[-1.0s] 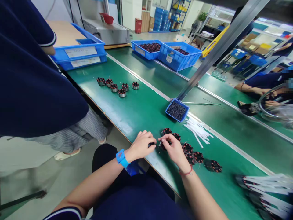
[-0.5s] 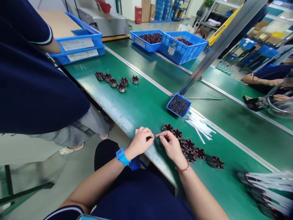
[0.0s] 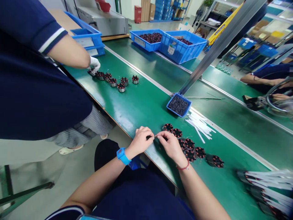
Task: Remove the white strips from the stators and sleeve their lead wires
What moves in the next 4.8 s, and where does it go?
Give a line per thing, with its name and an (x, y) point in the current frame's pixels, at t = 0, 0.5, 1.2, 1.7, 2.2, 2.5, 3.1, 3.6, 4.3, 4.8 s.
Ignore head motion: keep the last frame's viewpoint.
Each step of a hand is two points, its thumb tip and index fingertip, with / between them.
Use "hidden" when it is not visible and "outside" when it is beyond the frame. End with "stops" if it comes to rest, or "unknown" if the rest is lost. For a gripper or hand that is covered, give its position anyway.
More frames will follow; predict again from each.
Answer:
black stator with copper windings: (148, 137) (148, 137) (151, 138) (155, 138) (159, 137) (163, 134) (162, 133) (162, 133) hidden hidden
black stator with copper windings: (121, 88) (121, 88) (121, 88) (121, 88) (121, 88) (121, 88) (123, 96) (145, 134) stops
left hand: (152, 137)/(153, 140) (152, 137)/(153, 140) (154, 147)/(148, 138) unknown
right hand: (158, 136)/(156, 138) (157, 137)/(156, 138) (152, 140)/(153, 142) unknown

